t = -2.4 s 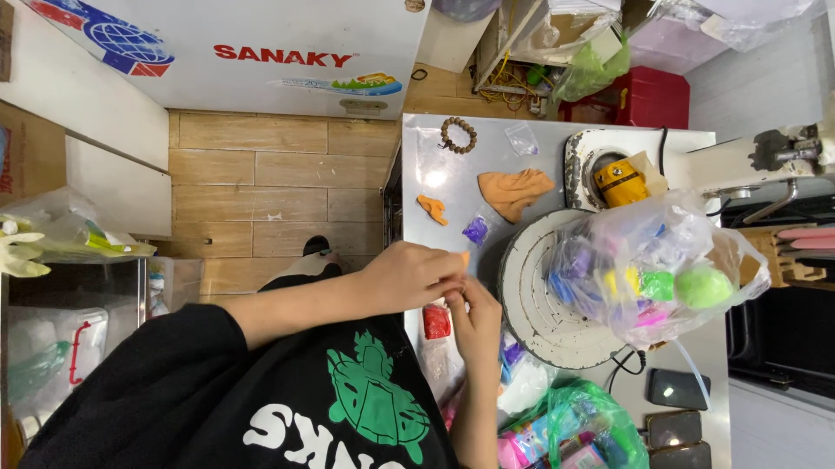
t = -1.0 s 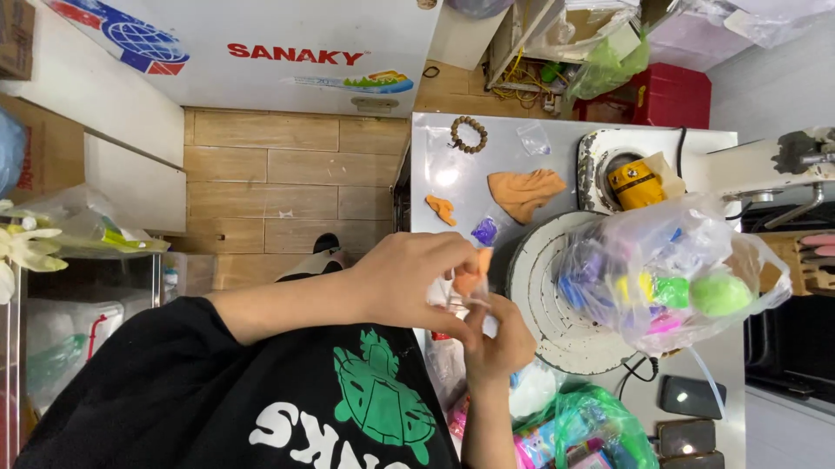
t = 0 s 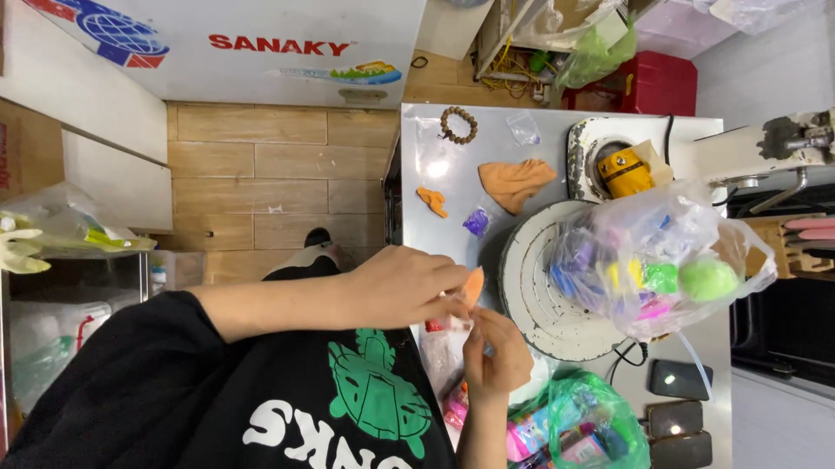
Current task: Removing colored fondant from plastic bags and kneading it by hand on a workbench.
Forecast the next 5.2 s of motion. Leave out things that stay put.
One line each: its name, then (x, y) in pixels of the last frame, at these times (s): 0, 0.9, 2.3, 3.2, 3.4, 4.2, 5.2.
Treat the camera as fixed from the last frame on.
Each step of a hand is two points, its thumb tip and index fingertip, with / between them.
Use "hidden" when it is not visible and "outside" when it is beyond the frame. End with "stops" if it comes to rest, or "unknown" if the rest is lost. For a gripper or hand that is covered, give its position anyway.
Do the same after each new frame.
orange fondant piece: (472, 285) (490, 286) (456, 263) (440, 242) (436, 235) (443, 241) (433, 212)
small clear plastic bag: (459, 304) (479, 301) (456, 252) (460, 252) (456, 250) (462, 247) (476, 259)
left hand: (460, 317)/(447, 295) (467, 281)/(453, 274) (456, 235)/(459, 249) (437, 250)/(443, 241) (445, 248)/(442, 236) (443, 241)/(458, 238) (443, 206)/(442, 208)
right hand: (476, 322)/(479, 321) (515, 313)/(504, 318) (488, 257)/(475, 262) (472, 253)/(476, 256) (450, 253)/(461, 247) (468, 254)/(483, 243) (466, 264)/(484, 256)

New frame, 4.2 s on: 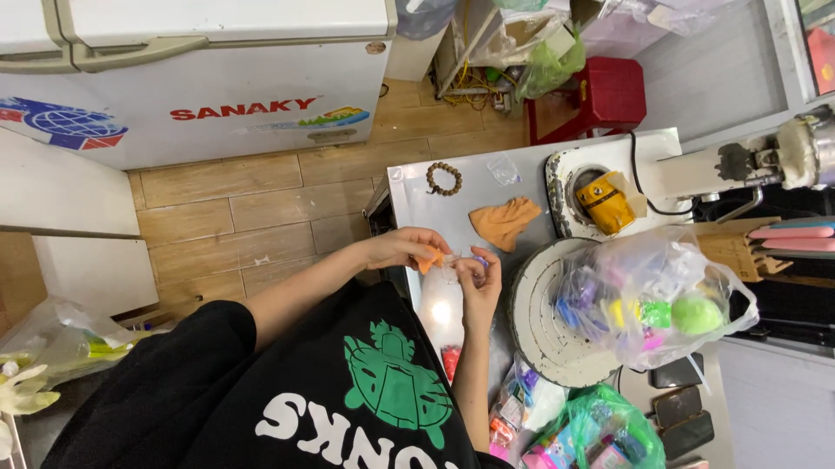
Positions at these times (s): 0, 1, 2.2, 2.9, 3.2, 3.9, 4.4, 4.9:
orange fondant piece: (429, 259) (418, 231) (449, 221) (416, 214) (427, 220) (445, 203) stops
small clear plastic bag: (450, 262) (465, 273) (465, 350) (459, 355) stops
zip bag of white fondant: (547, 400) (547, 400) (547, 400) (547, 400) (547, 400) (652, 363) (603, 370) outside
long pack of colored fondant: (510, 405) (510, 405) (510, 405) (510, 405) (580, 356) (588, 411) stops
left hand: (434, 257)/(448, 250) (430, 221)/(430, 222) (438, 240)/(440, 209) (417, 198)/(417, 200) (425, 206)/(425, 214) (436, 206)/(436, 165) (447, 319)/(462, 305) (569, 370)/(583, 354)
right hand: (461, 265)/(474, 252) (460, 276)/(477, 265) (463, 369)/(468, 363) (530, 384)/(550, 387) (472, 357)/(524, 343) (506, 360)/(526, 356) (537, 350)/(554, 364) (559, 383)/(566, 385)

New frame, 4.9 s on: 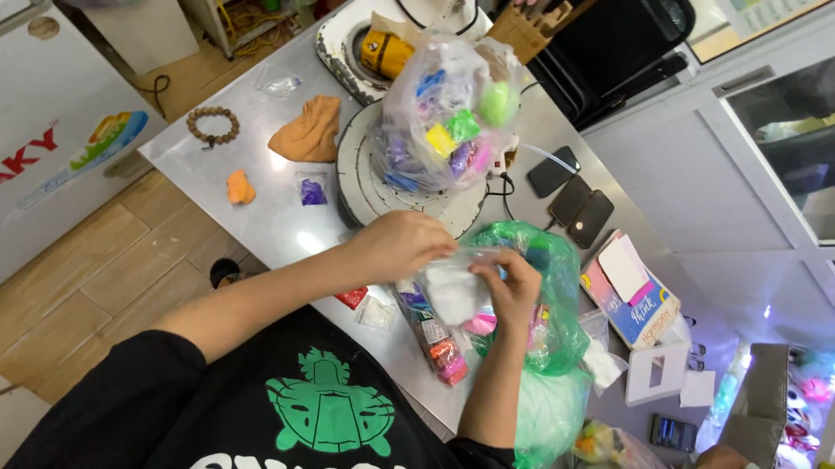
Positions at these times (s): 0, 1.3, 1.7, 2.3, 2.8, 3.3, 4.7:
zip bag of white fondant: (453, 289) (353, 348) (364, 340) (341, 303) (271, 303) (283, 325) (334, 282)
left hand: (448, 256)/(456, 231) (379, 339)/(364, 333) (373, 317)/(371, 310) (345, 285)/(333, 284) (292, 273)/(307, 262) (329, 309)/(345, 279) (362, 299)/(360, 262)
right hand: (480, 263)/(485, 260) (393, 328)/(413, 313) (380, 305)/(385, 319) (409, 314)/(414, 324) (353, 290)/(358, 266) (366, 300)/(377, 270) (374, 279)/(376, 267)

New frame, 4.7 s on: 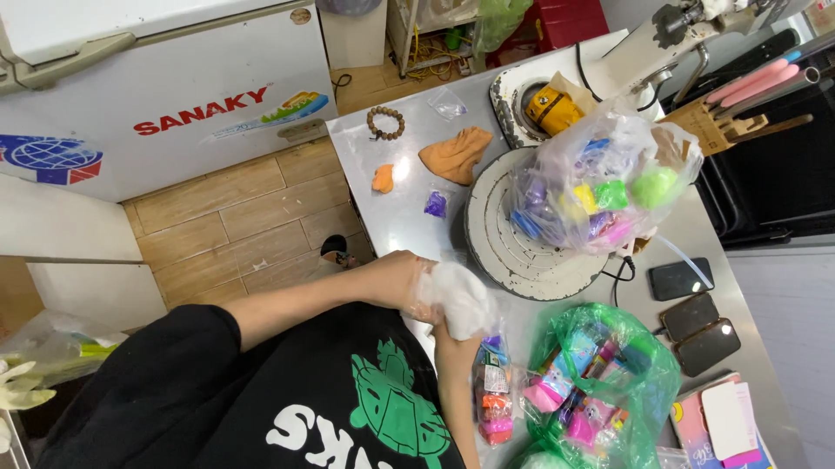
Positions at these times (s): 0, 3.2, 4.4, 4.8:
zip bag of white fondant: (458, 297) (506, 367) (439, 297) (430, 298)
white fondant lump: hidden (376, 228) (326, 212) (326, 212)
left hand: (435, 322)/(443, 290) (396, 246)/(420, 178) (428, 287)/(433, 265) (416, 295)/(426, 282)
right hand: (436, 311)/(442, 301) (521, 399)/(516, 375) (434, 319)/(447, 297) (432, 315)/(443, 298)

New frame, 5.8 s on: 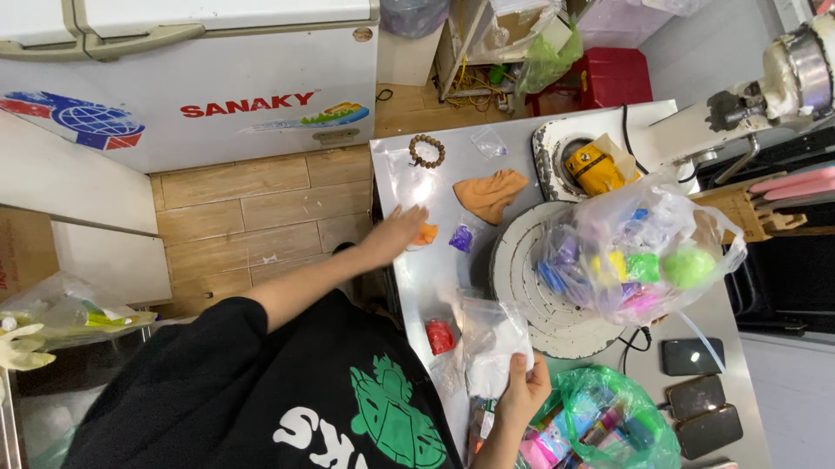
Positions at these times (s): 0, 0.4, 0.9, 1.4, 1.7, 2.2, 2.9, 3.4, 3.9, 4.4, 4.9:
zip bag of white fondant: (493, 348) (477, 342) (439, 324) (467, 328) (441, 366) (455, 369) (434, 353) (436, 354) (437, 362) (485, 371) (614, 405)
left hand: (414, 242)/(424, 216) (427, 255)/(437, 209) (448, 274)/(457, 263) (437, 321)/(438, 312) (433, 340)/(430, 331) (425, 355)/(409, 344) (440, 342)/(433, 331) (446, 345)/(434, 328) (444, 343)/(435, 333) (460, 382)/(461, 373) (432, 288)/(440, 264)
right hand: (521, 354)/(516, 355) (499, 347)/(496, 349) (465, 335)/(468, 325) (486, 328)/(481, 315) (502, 352)/(494, 347) (506, 370)/(497, 368) (462, 336)/(459, 339) (471, 337)/(465, 341) (462, 331)/(457, 337) (532, 375)/(520, 378) (633, 460)/(619, 455)

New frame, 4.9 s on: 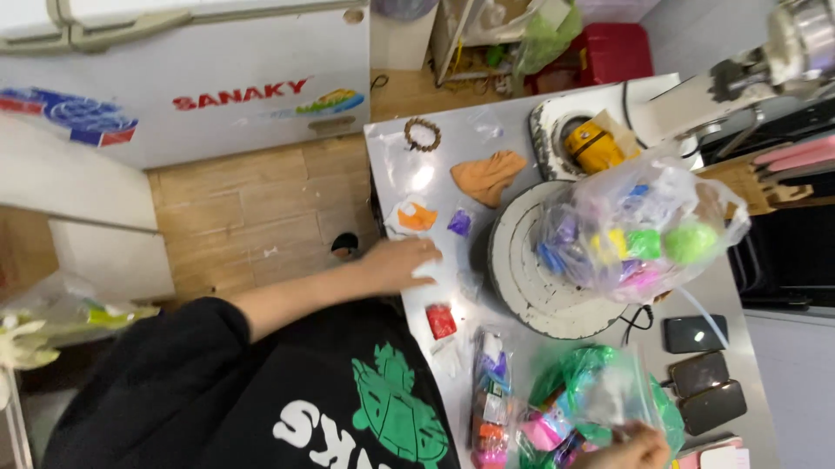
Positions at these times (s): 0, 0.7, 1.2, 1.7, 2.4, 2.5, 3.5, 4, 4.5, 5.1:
orange fondant piece: (417, 218) (444, 241) (407, 300) outside (447, 355) (489, 458) (469, 378) (416, 366) (465, 377) (476, 364)
zip bag of white fondant: (616, 395) (503, 404) stops
white fondant lump: (401, 221) (442, 265) (428, 325) outside (480, 368) (507, 450) (484, 356) (422, 364) (455, 402) (462, 360)
left hand: (430, 285)/(437, 261) (433, 252)/(443, 234) (431, 237)/(430, 231) (453, 330)/(472, 309) (468, 254)/(473, 246) (486, 277)/(491, 250) (491, 245)/(480, 212) (493, 247)/(486, 240) (487, 243)/(481, 246) (463, 232)/(487, 220)
right hand: (637, 449)/(622, 444) (442, 323)/(469, 301) (423, 318)/(414, 328) (420, 333)/(429, 299) (485, 301)/(478, 280) (468, 323)/(475, 265) (460, 284)/(471, 248) (464, 268)/(461, 272) (516, 301)/(530, 265) (499, 327)/(463, 300)

